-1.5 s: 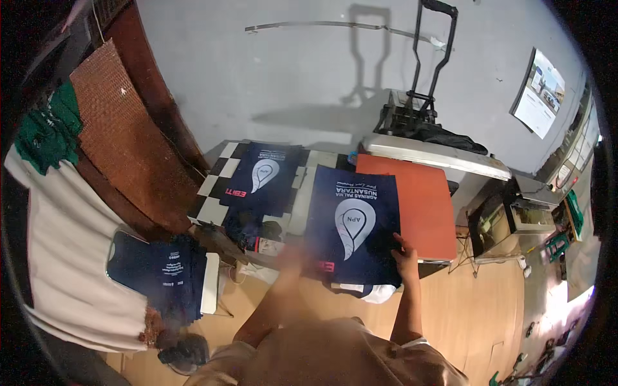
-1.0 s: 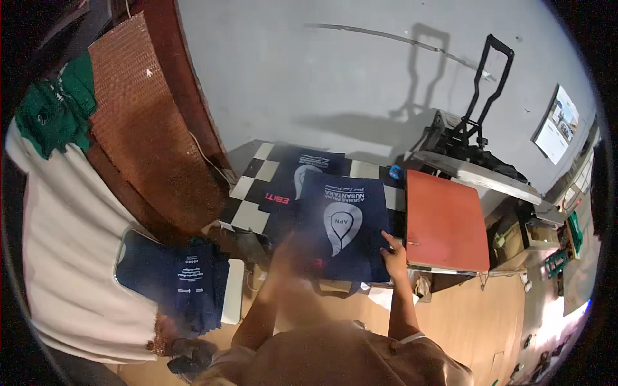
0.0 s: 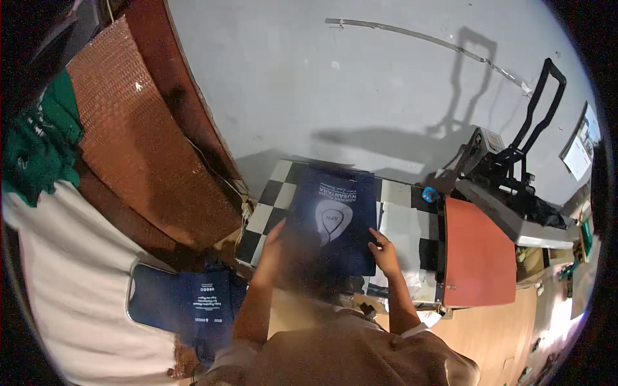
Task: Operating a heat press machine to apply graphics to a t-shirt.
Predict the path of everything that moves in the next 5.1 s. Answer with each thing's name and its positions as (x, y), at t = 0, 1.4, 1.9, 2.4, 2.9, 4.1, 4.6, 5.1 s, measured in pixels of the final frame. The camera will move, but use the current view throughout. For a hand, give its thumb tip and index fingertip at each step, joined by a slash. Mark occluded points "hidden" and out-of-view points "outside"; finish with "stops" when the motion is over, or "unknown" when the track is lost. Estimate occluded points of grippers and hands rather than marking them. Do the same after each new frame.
left hand: (287, 245)/(289, 219) (295, 237)/(292, 219) (302, 236)/(299, 220) (315, 237)/(316, 218) (316, 240)/(317, 220) (317, 239)/(317, 220) (315, 238)/(316, 221) (309, 233)/(309, 218)
right hand: (368, 245)/(370, 229) (362, 245)/(370, 228) (367, 247)/(374, 232) (337, 247)/(345, 229) (328, 246)/(335, 227) (336, 242)/(338, 244) (354, 251)/(357, 249) (360, 249)/(362, 240)

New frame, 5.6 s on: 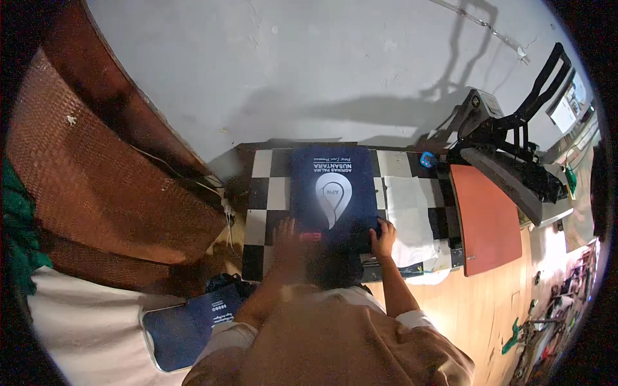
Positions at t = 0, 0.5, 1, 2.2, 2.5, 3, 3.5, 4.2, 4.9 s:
left hand: (302, 235)/(293, 219) (302, 235)/(293, 218) (327, 236)/(321, 217) (322, 209)/(317, 192) (316, 186)/(311, 169) (320, 187)/(313, 170) (318, 197)/(306, 177) (317, 229)/(305, 209) (301, 249)/(293, 232)
right hand: (371, 231)/(379, 219) (373, 231)/(380, 219) (338, 238)/(338, 221) (354, 212)/(359, 197) (359, 187)/(363, 173) (353, 185)/(358, 169) (353, 202)/(356, 182) (352, 227)/(356, 210) (379, 241)/(382, 236)

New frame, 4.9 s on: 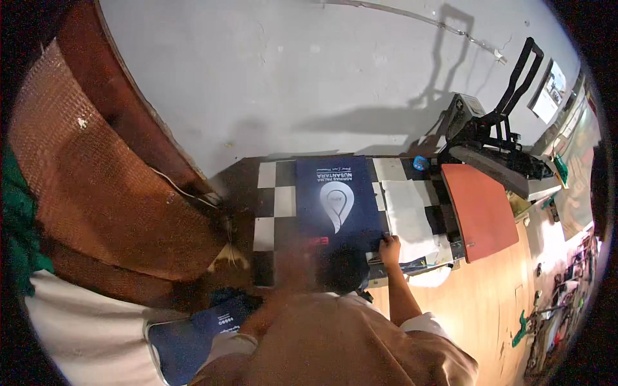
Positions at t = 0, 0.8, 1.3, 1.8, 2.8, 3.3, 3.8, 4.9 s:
navy printed tote bag: (224, 323) (224, 323) (224, 323) (224, 323) (224, 323) (224, 323) (250, 345) (232, 339)
left hand: (309, 253)/(300, 237) (313, 253)/(301, 236) (315, 258)/(302, 238) (302, 261)/(298, 247) (261, 321)/(252, 315) (252, 316)/(245, 312) (255, 312)/(247, 305) (244, 302)/(237, 294)
right hand: (383, 242)/(385, 238) (383, 240)/(387, 232) (374, 251)/(376, 235) (374, 242)/(373, 233) (269, 299)/(263, 297) (262, 302)/(258, 300) (267, 294)/(263, 293) (260, 293)/(257, 293)

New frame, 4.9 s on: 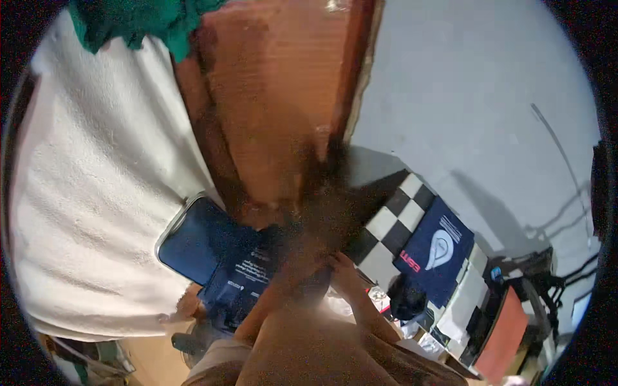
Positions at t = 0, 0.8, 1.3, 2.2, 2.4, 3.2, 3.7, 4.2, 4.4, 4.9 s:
navy printed tote bag: (266, 273) (434, 369) outside outside outside outside (442, 385) outside (440, 383) outside
left hand: (325, 257)/(324, 246) (417, 337)/(419, 324) (432, 342)/(432, 330) (445, 343)/(437, 343) (445, 352)/(444, 346) (418, 347)/(420, 333) (407, 330)/(410, 319) (419, 326)/(417, 324) (413, 323)/(411, 320) (433, 372)/(442, 361)
right hand: (332, 261)/(328, 258) (459, 348)/(457, 345) (478, 370)/(474, 369) (470, 371)/(472, 368) (463, 374)/(473, 370) (469, 373)/(469, 368) (476, 381)/(478, 374) (473, 379)/(476, 374) (473, 376)/(476, 369) (451, 377)/(453, 373)

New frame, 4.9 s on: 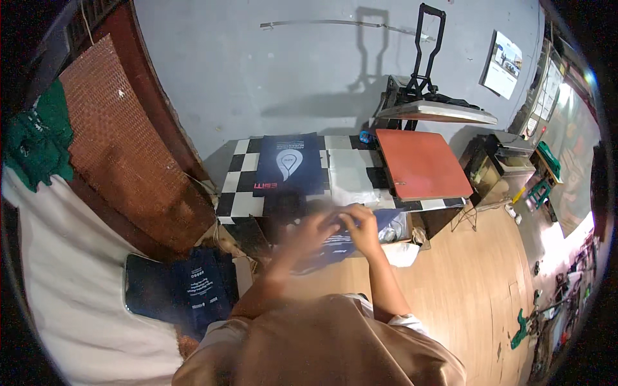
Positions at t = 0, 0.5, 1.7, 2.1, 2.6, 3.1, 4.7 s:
navy printed tote bag: (333, 241) (331, 236) (341, 236) (341, 239) (330, 235) (321, 223) (338, 247)
left hand: (333, 228)/(332, 215) (305, 207)/(302, 211) (312, 219)/(306, 206) (333, 229)/(329, 223) (310, 207)/(305, 207) (289, 198)/(289, 196) (329, 222)/(326, 215)
right hand: (345, 215)/(343, 211) (369, 220)/(372, 216) (363, 217)/(364, 213) (344, 226)/(344, 218) (367, 223)/(370, 215) (385, 226)/(388, 221) (343, 229)/(344, 228)

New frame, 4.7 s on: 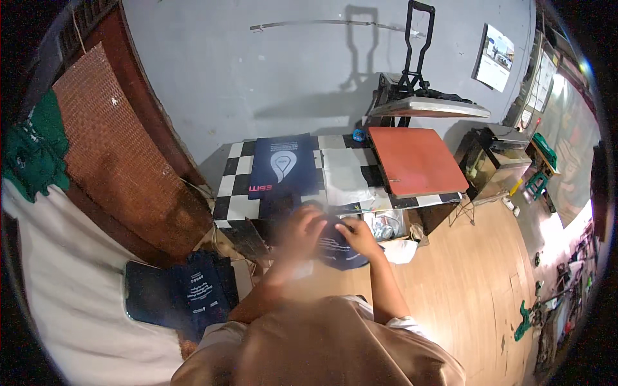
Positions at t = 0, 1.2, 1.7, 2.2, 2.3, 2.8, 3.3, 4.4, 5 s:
navy printed tote bag: (333, 246) (326, 233) (323, 245) (330, 229) (329, 228) (324, 230) (346, 227) (421, 218) (423, 191)
left hand: (323, 222)/(320, 215) (305, 230)/(302, 226) (294, 228)/(295, 217) (288, 218)/(287, 213) (287, 221)/(285, 216) (281, 223)/(278, 220) (300, 220)/(299, 220) (383, 205)/(378, 205) (389, 179)/(385, 177)
right hand: (337, 228)/(339, 227) (349, 218)/(341, 216) (351, 233)/(354, 219) (374, 220)/(373, 219) (378, 216)/(377, 217) (373, 218)/(373, 220) (394, 223)/(393, 227) (455, 208)/(454, 211) (452, 180)/(453, 179)

